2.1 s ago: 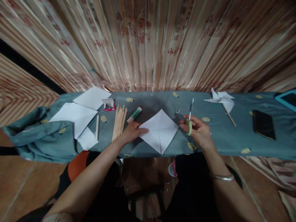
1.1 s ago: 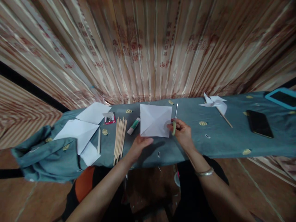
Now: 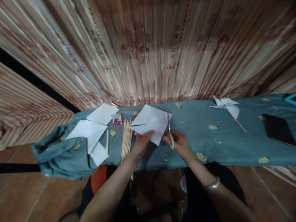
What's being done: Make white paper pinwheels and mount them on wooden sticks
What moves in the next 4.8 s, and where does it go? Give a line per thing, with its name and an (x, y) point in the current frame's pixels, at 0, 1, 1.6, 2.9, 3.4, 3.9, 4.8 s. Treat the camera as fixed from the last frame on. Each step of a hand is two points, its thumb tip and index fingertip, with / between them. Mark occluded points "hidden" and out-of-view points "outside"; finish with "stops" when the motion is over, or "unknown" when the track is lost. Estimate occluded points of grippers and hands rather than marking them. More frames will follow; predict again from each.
creased white paper square: (152, 123) (146, 119) (146, 118) (147, 120) (148, 121) (150, 121) (151, 122)
scissors with light green handles: (170, 133) (159, 149) (159, 148) (160, 148) stops
left hand: (156, 131)/(151, 126) (150, 127)/(145, 120) (151, 127)/(144, 119) (150, 127)/(145, 122) (151, 129)/(147, 123) (152, 129)/(148, 124) (153, 131)/(149, 125)
right hand: (163, 139)/(164, 135) (156, 155)/(156, 154) (156, 156)/(156, 154) (156, 156)/(157, 154) (156, 154)/(157, 153) stops

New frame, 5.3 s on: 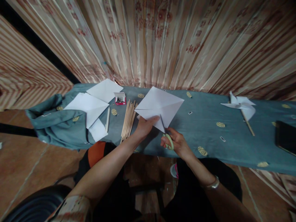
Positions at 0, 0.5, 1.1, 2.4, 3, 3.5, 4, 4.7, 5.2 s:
creased white paper square: (159, 107) (160, 108) (161, 109) (161, 111) (161, 111) (161, 111) (155, 108) (169, 126) (166, 124)
scissors with light green handles: (166, 133) (165, 133) (166, 133) (166, 133) (166, 132) (166, 132) (173, 134) (196, 119) (188, 125)
left hand: (160, 117)/(156, 112) (160, 118)/(156, 113) (161, 119)/(156, 114) (162, 121)/(157, 116) (162, 121)/(157, 116) (162, 119)/(157, 116) (157, 116)/(152, 107) (161, 129)/(159, 129) (160, 129)/(158, 129)
right hand: (160, 139)/(160, 131) (160, 138)/(162, 127) (159, 138)/(163, 130) (160, 137)/(161, 130) (160, 136)/(162, 131) (160, 137)/(161, 130) (167, 138)/(165, 131) (193, 119)/(188, 122) (180, 128)/(179, 128)

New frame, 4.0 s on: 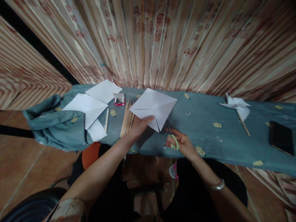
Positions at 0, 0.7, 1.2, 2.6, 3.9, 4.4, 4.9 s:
creased white paper square: (154, 109) (167, 127) (165, 125) (150, 102) (156, 106) stops
scissors with light green handles: (171, 134) (194, 119) (186, 126) (169, 137) stops
left hand: (156, 117)/(150, 108) (160, 130)/(158, 129) (159, 130)/(157, 130) (142, 103)/(142, 101) (148, 107)/(147, 103) stops
right hand: (166, 138)/(164, 131) (191, 120)/(186, 123) (178, 128)/(178, 129) (169, 143)/(162, 141) (168, 143)/(162, 142) (168, 143)/(162, 142) (166, 144)/(162, 142)

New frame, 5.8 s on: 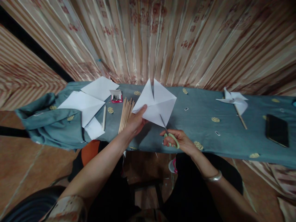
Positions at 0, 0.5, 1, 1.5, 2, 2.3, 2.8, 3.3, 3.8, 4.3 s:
creased white paper square: (155, 104) (155, 104) (156, 104) (157, 107) (158, 107) stops
left hand: (147, 105)/(146, 101) (147, 106)/(146, 103) (149, 106)/(148, 103) (151, 107)/(150, 106) (152, 108)/(151, 107) (153, 109)/(152, 109) stops

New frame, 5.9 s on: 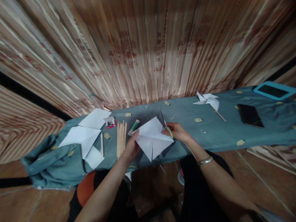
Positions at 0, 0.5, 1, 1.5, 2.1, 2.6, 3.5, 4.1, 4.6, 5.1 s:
creased white paper square: (154, 138) (150, 124) (145, 126) (133, 117) (137, 119) (139, 120) (138, 119) (139, 120) (139, 120) (141, 121)
scissors with light green handles: (166, 126) (166, 119) (160, 128) (158, 142) stops
left hand: (140, 130)/(143, 131) (143, 131)/(146, 129) (148, 132)/(142, 124) (135, 124)/(127, 117) (140, 125)/(134, 119) (142, 126)/(136, 121) (140, 126)/(135, 120) (142, 127)/(137, 121) (142, 126)/(136, 121) (144, 128)/(139, 122)
right hand: (161, 134)/(162, 129) (158, 122)/(160, 121) (153, 132)/(154, 130) (155, 148)/(154, 150) stops

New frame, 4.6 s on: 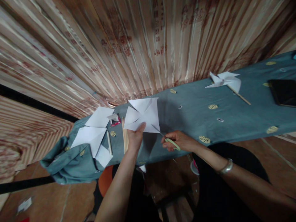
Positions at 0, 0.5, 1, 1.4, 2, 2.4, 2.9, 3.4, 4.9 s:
creased white paper square: (142, 115) (145, 116) (144, 116) (147, 117) (150, 119) (150, 119) (151, 120) (151, 120) (144, 121)
scissors with light green handles: (165, 138) (165, 137) (165, 137) (165, 137) (165, 136) (165, 136) (167, 136) (166, 136) (176, 136)
left hand: (146, 122)/(139, 116) (149, 123)/(142, 118) (149, 123)/(143, 117) (151, 124)/(145, 119) (152, 126)/(146, 120) (152, 126)/(145, 118) (153, 127)/(147, 121) (154, 127)/(148, 121) (148, 125)/(142, 119)
right hand: (161, 147)/(163, 147) (161, 146)/(163, 146) (160, 146)/(163, 146) (160, 146)/(161, 142) (160, 145)/(159, 139) (160, 145)/(160, 140) (161, 144)/(160, 140) (161, 144)/(161, 141) (174, 145)/(174, 136)

